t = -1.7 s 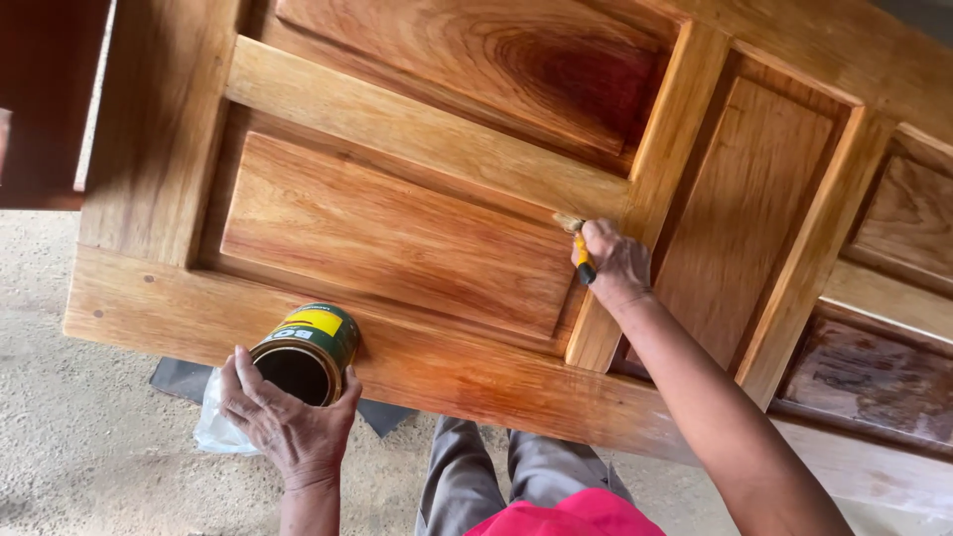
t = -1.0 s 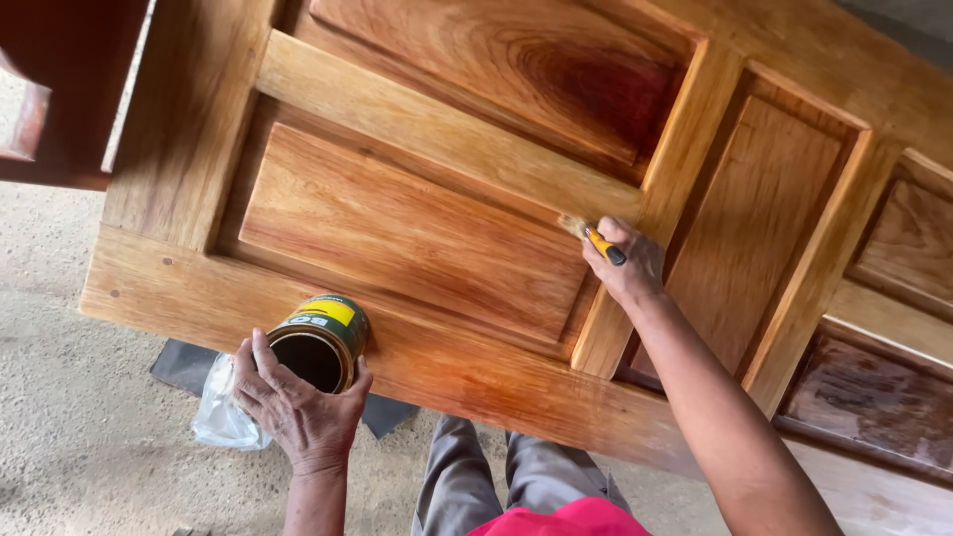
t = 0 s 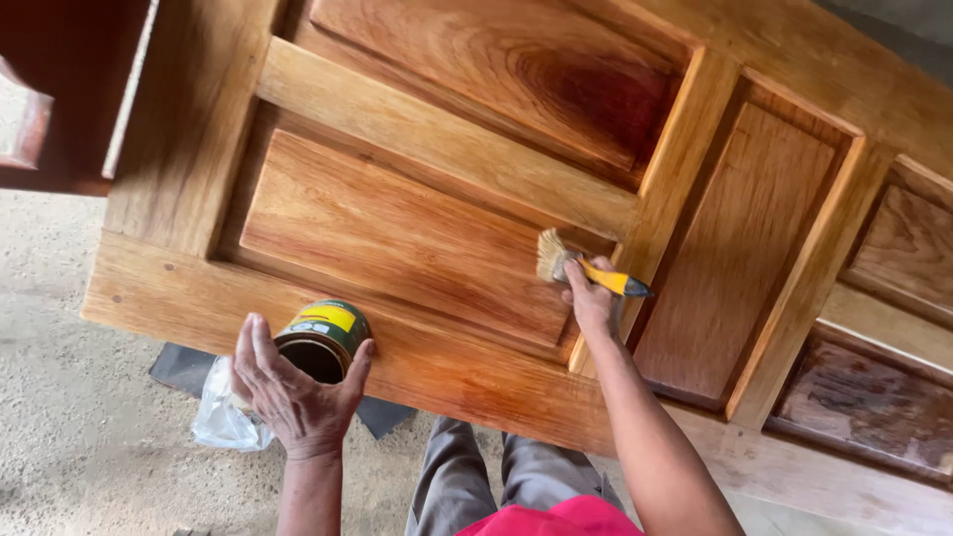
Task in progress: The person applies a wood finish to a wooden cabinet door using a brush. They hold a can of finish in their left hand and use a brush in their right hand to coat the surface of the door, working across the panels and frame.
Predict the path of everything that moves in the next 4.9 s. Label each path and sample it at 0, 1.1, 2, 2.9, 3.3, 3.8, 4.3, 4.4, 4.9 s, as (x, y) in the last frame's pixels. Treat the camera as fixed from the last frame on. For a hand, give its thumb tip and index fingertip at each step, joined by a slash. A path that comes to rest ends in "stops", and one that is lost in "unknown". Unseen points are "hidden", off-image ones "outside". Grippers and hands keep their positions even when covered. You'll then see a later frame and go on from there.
green and yellow can of wood finish: (320, 345) (319, 342) (331, 346) (325, 341) (326, 342) (326, 341) (331, 344) (331, 342) (339, 339)
paintbrush with yellow and black handle: (590, 271) (607, 304) (515, 305) (493, 345) (562, 354) (510, 336) (591, 348) (591, 345) (589, 356)
left hand: (367, 345)/(253, 320) (363, 347)/(264, 320) (367, 348)/(272, 322) stops
right hand: (569, 263)/(576, 269) (588, 299)/(593, 305) (498, 299)/(510, 308) (477, 333)/(490, 340) (544, 347)/(554, 358) (494, 325)/(505, 338) (577, 335)/(586, 350) (573, 330)/(580, 345) (565, 353)/(571, 362)

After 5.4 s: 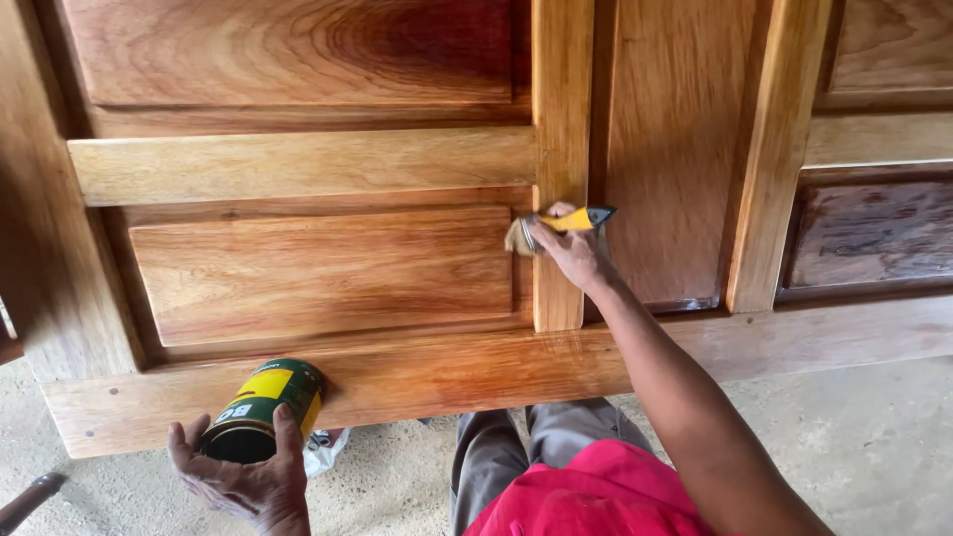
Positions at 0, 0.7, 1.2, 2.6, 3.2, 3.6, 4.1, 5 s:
green and yellow can of wood finish: (262, 412) (253, 415) (249, 420) (210, 491) (181, 531) outside outside outside
paintbrush with yellow and black handle: (557, 225) (544, 287) (505, 231) (495, 308) (359, 394) (464, 381) (336, 390) (176, 396)
left hand: (282, 411)/(174, 433) (275, 411)/(168, 432) (275, 418)/(167, 437) (248, 466)/(141, 498) (225, 491)/(115, 535) (224, 527)/outside outside outside
right hand: (535, 226)/(537, 231) (521, 292)/(527, 290) (504, 217)/(495, 198) (483, 329)/(498, 325) (354, 409)/(363, 398) (446, 397)/(461, 387) (326, 405)/(340, 396) (181, 418)/(189, 402)

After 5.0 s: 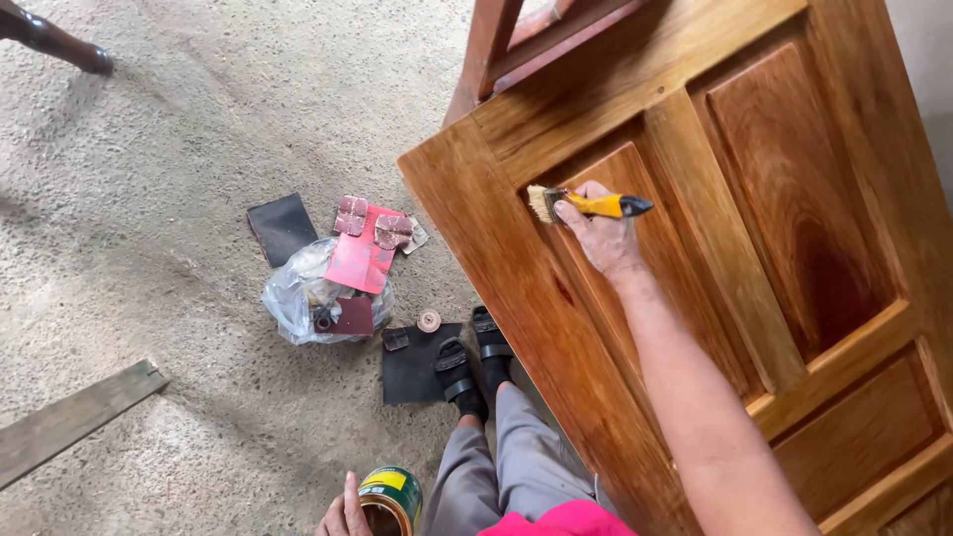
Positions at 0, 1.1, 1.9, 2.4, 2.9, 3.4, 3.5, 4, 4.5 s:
green and yellow can of wood finish: (387, 503) (399, 487) (409, 477) (399, 487) (401, 471) (403, 458) (404, 452) (414, 381) (469, 311)
paintbrush with yellow and black handle: (587, 204) (582, 308) (629, 292) (553, 205) (594, 243) (566, 227) (573, 255) (565, 217) (576, 229)
left hand: (359, 498)/(348, 476) (375, 491)/(351, 469) (433, 492)/(367, 452) (379, 487)/(356, 463) (422, 483)/(356, 440) (425, 484)/(361, 427) (427, 474)/(362, 419) (438, 412)/(367, 351) (477, 353)/(431, 263)
right hand: (557, 212)/(572, 213) (569, 299)/(582, 305) (612, 279)/(616, 289) (531, 193)/(539, 204) (567, 232)/(574, 241) (549, 214)/(555, 224) (558, 237)/(568, 253) (550, 205)/(554, 219) (568, 215)/(572, 230)

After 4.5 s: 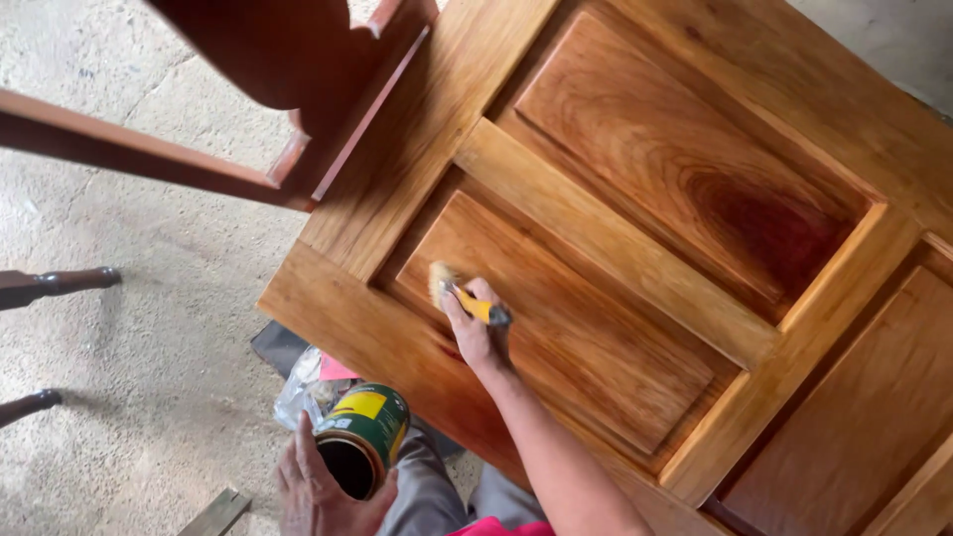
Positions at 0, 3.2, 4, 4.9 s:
green and yellow can of wood finish: (359, 439) (236, 294) (290, 248) (336, 217)
paintbrush with yellow and black handle: (468, 299) (418, 201) (499, 226) (491, 210)
left hand: (391, 474)/(290, 417) (233, 391)/(226, 302) (305, 302)/(252, 202) (360, 241)/(291, 154)
right hand: (452, 290)/(464, 302) (410, 185)/(413, 201) (476, 222)/(491, 235) (479, 214)/(492, 219)

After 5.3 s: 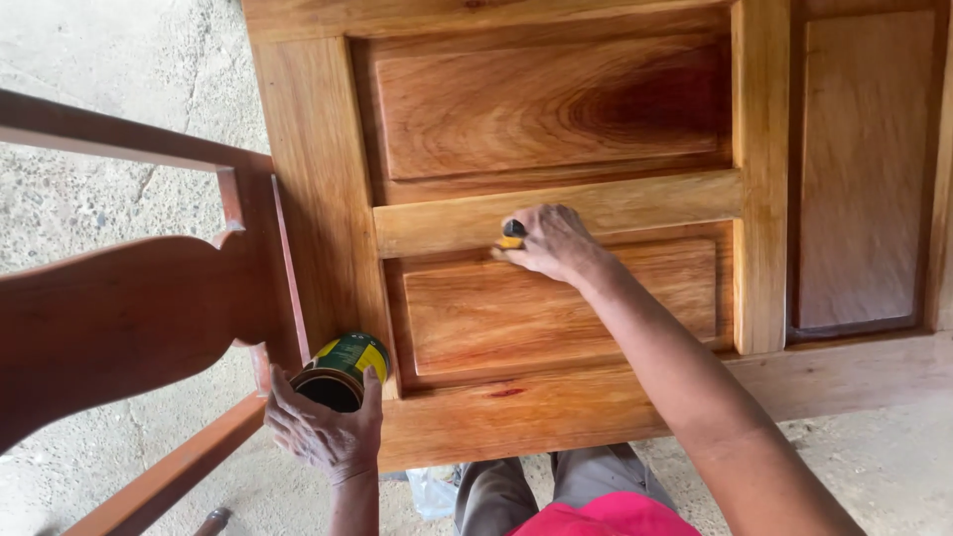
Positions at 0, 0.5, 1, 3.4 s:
paintbrush with yellow and black handle: (508, 241) (531, 241) (572, 244) (762, 278)
right hand: (499, 265)/(528, 249) (516, 257)/(537, 242) (561, 257)/(575, 248) (740, 260)/(745, 266)

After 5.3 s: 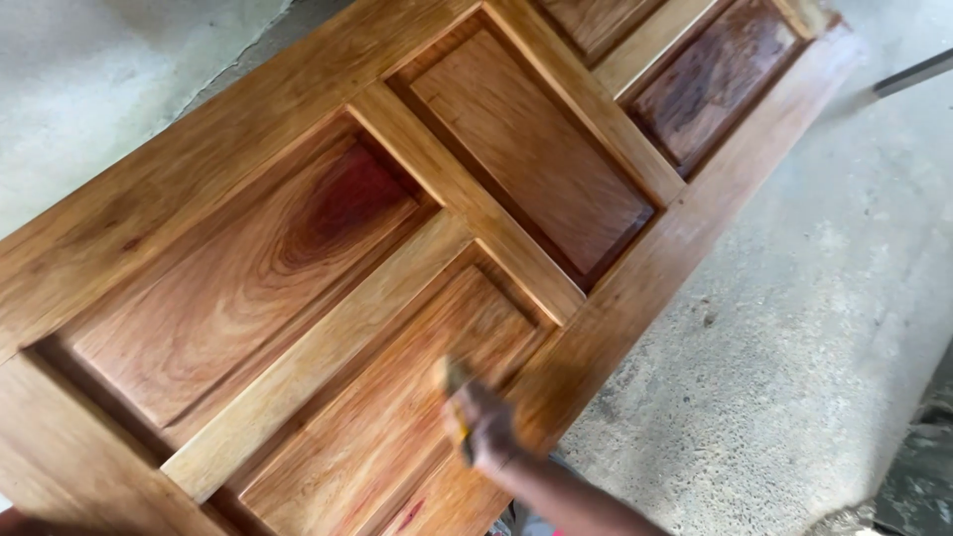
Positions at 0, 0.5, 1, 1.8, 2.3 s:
paintbrush with yellow and black handle: (457, 409) (501, 374) (378, 440) (426, 283) (425, 284)
right hand: (463, 386)/(455, 389) (485, 379)/(488, 376) (367, 437)/(378, 443) (411, 279)/(423, 290) (400, 290)/(408, 287)

